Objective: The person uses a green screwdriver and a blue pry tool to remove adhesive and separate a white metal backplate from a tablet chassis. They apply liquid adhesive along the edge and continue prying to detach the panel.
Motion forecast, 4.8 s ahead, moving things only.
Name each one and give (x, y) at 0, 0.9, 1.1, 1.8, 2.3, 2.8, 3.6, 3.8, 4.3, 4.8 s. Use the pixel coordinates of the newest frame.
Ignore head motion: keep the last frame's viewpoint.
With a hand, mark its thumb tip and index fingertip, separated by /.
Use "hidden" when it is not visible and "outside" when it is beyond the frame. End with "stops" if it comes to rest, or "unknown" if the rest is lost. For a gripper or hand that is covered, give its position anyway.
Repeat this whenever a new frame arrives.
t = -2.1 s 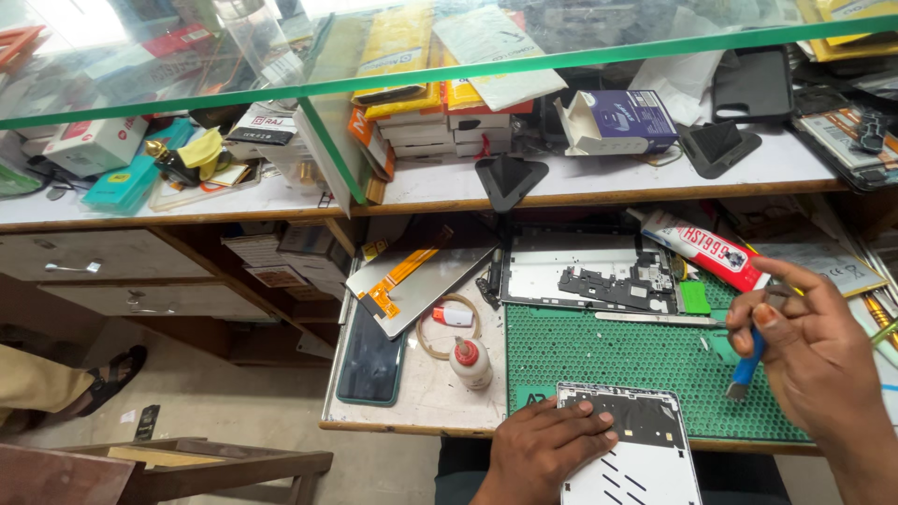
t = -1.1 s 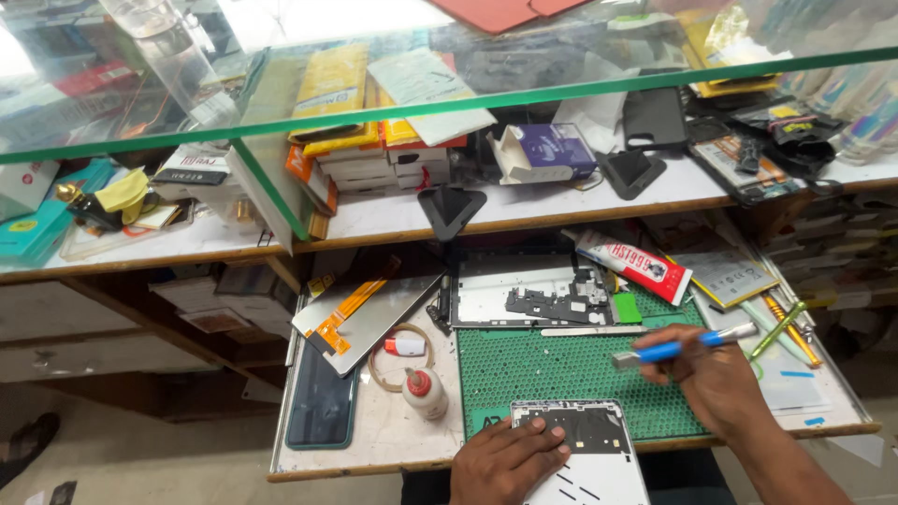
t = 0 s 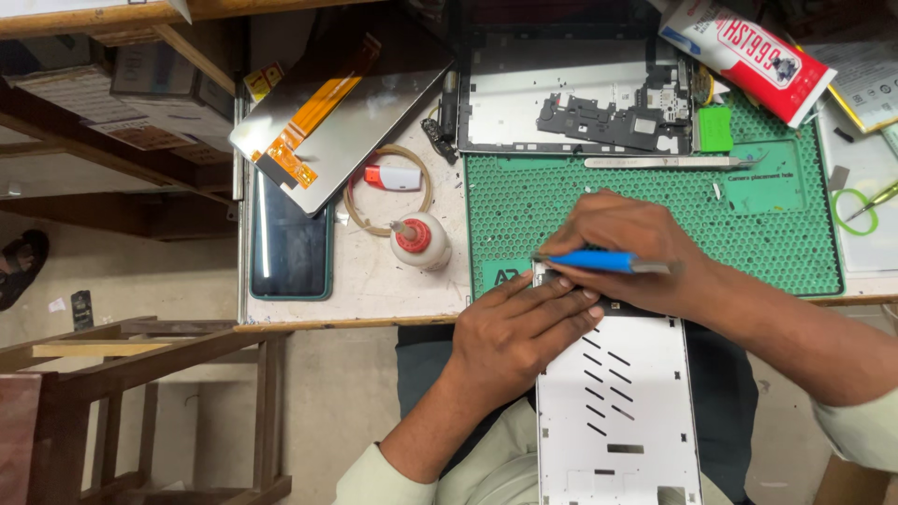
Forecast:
blue pry tool: (603, 261) (610, 301) (638, 302) (630, 210) (589, 230) (628, 237) (606, 259) (592, 257) (618, 297) (624, 298)
right hand: (555, 274)/(556, 255) (579, 285)/(563, 260) (590, 287)/(578, 266) (576, 253)/(583, 228) (547, 267)/(550, 253) (582, 264)/(585, 250) (572, 276)/(575, 258) (552, 272)/(558, 254) (593, 286)/(578, 262) (597, 289)/(574, 262)

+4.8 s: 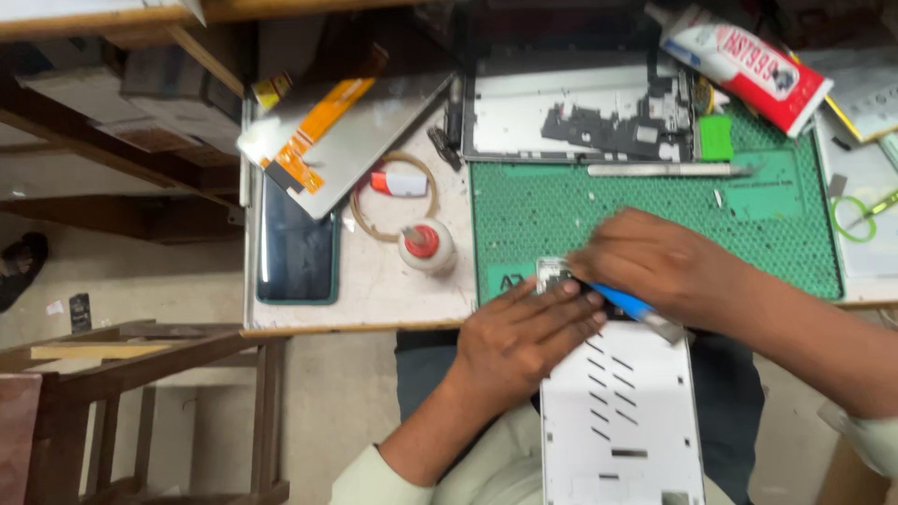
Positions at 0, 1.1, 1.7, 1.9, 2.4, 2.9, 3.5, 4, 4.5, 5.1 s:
blue pry tool: (627, 302) (582, 296) (594, 269) (589, 261) (585, 259) (587, 263) (598, 247) (643, 260) (598, 260) (640, 269)
right hand: (600, 292)/(577, 266) (584, 291)/(561, 263) (554, 301)/(547, 280) (547, 275)/(545, 255) (544, 284)/(542, 270) (546, 285)/(543, 270) (564, 273)/(565, 258) (592, 271)/(587, 254) (576, 278)/(568, 261) (589, 284)/(579, 260)

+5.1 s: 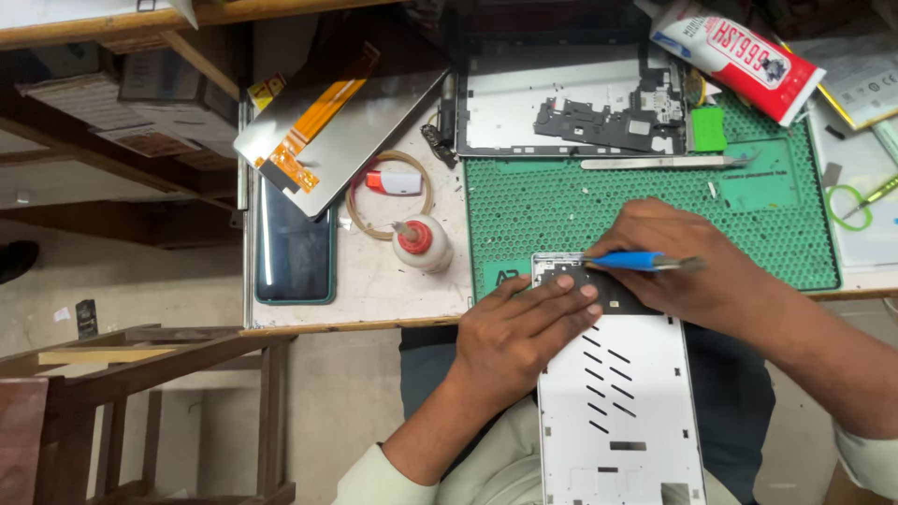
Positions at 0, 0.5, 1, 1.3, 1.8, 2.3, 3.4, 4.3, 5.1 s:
white metal tablet backplate: (616, 384) (614, 385) (615, 385) (634, 368) (645, 285) (639, 286) (639, 286) (635, 276) (638, 277)
blue pry tool: (633, 261) (589, 244) (671, 195) (788, 213) outside (832, 447) outside (661, 385) (662, 381)
left hand: (576, 324)/(592, 308) (576, 327)/(591, 309) (580, 328)/(592, 311) (583, 316)/(593, 302) (573, 311)/(589, 276) (685, 423)/(665, 364) (599, 418)/(601, 421) (457, 369)/(448, 338) (493, 331)/(499, 310)
right hand: (583, 277)/(572, 254) (567, 269)/(560, 250) (605, 240)/(619, 219) (760, 248)/(744, 244) (876, 297)/(855, 288) (740, 424)/(741, 392) (633, 449)/(638, 440) (631, 363)/(633, 347) (640, 364)/(630, 345)

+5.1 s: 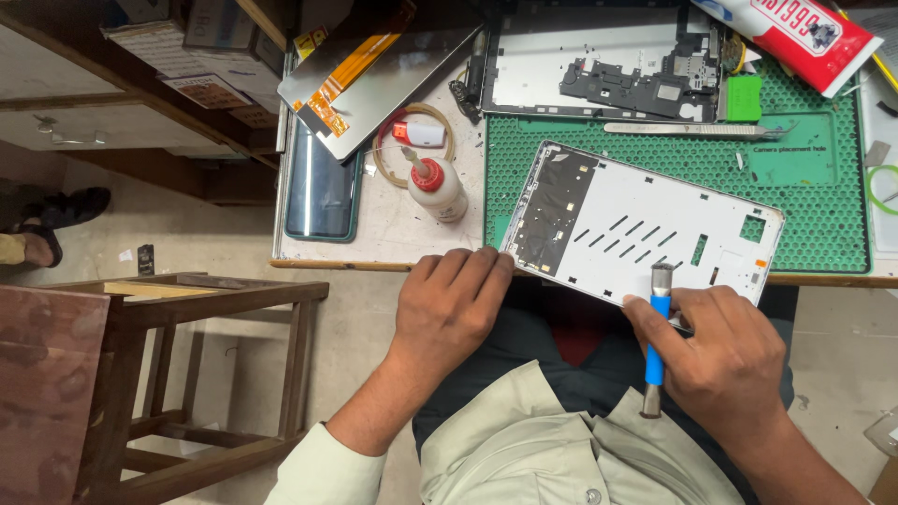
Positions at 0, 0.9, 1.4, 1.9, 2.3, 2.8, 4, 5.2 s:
white metal tablet backplate: (643, 233) (645, 231) (645, 229) (648, 230) (655, 231) (659, 230) (621, 231) (571, 234)
blue pry tool: (657, 339) (657, 341) (657, 339) (657, 339) (652, 343) (679, 340) hidden (764, 164)
white glue bottle with red cap: (436, 189) (436, 189) (436, 189) (436, 189) (436, 189) (436, 189) (436, 189) (633, 211)
left hand: (495, 273)/(501, 253) (491, 273)/(495, 259) (477, 252)/(483, 243) (513, 250)/(498, 254) (499, 259)/(501, 253) (547, 265)/(533, 257) (539, 256)/(546, 253) (519, 266)/(525, 264)
right hand: (638, 323)/(629, 301) (651, 320)/(628, 297) (659, 319)/(632, 296) (662, 324)/(632, 298) (660, 324)/(631, 298) (678, 323)/(645, 294) (623, 183)/(622, 106) (613, 247)/(605, 173)

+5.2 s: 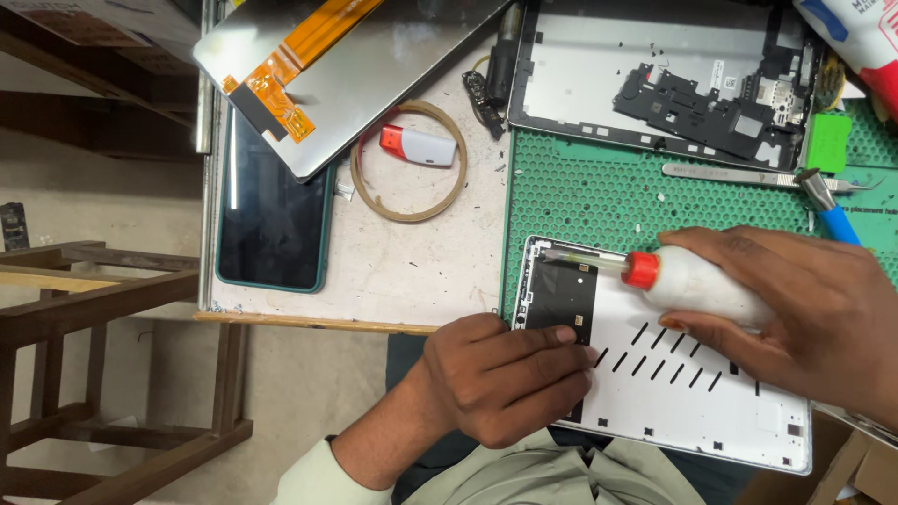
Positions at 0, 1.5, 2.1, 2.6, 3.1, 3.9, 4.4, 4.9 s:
white metal tablet backplate: (662, 353) (665, 358) (679, 360) (691, 361) (700, 362) (716, 363) (720, 364) (726, 364)
white glue bottle with red cap: (697, 283) (695, 278) (724, 277) (753, 290) (785, 304) (849, 327) (881, 343) (891, 347)
left hand: (573, 374)/(581, 370) (581, 381)/(585, 372) (584, 379)/(591, 374) (589, 381)/(595, 372) (592, 378)/(604, 371) (610, 375)/(615, 372) (617, 373)/(623, 371) (623, 372)/(623, 372)
right hand: (670, 328)/(668, 231) (661, 324)/(667, 224) (681, 325)/(690, 221) (716, 333)/(725, 241) (746, 346)/(757, 250) (800, 364)/(815, 274) (828, 378)/(845, 290) (831, 378)/(851, 295)

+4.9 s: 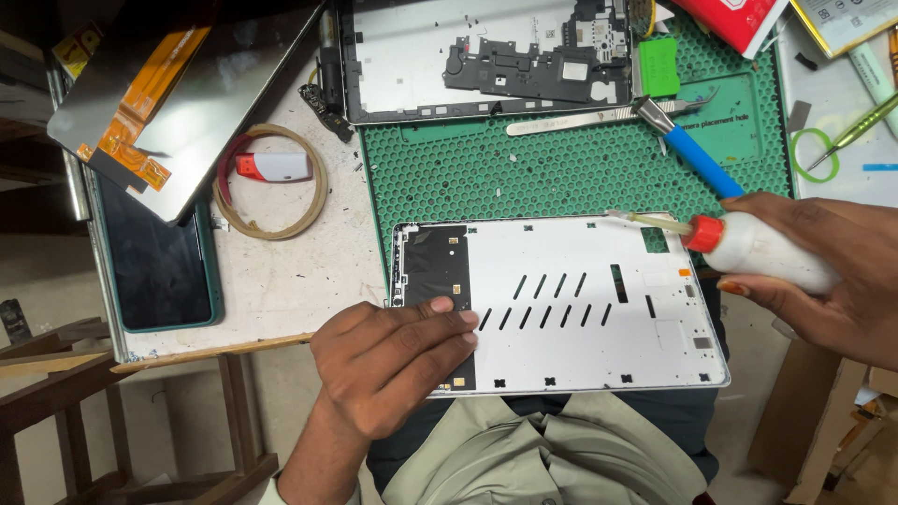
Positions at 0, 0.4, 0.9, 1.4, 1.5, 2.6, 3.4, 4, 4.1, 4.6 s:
white metal tablet backplate: (554, 303) (556, 302) (556, 303) (558, 303) (559, 303) (557, 338) (573, 314) (555, 310) stops
white glue bottle with red cap: (765, 248) (788, 254) (827, 260) (841, 265) (842, 265) (289, 271) stops
green screwdriver: (860, 126) (860, 126) (860, 126) (860, 126) (860, 126) (860, 126) outside (854, 245) (837, 255) (805, 263)
left hand: (464, 332)/(464, 332) (467, 332)/(467, 332) (469, 327)/(468, 333) (468, 325)/(469, 334) (469, 327)/(469, 334) (437, 361)/(454, 330) (458, 340)/(473, 297) (444, 315)/(465, 299) (444, 315)/(465, 299) (454, 320)/(468, 302)
right hand: (720, 292)/(725, 208) (745, 291)/(756, 211) (783, 290)/(795, 219) (798, 291)/(796, 234) (801, 291)/(803, 230) (364, 325)/(304, 247) (888, 146)/(891, 122) (745, 251)/(740, 225) (741, 241)/(744, 222) (714, 246)/(726, 225)

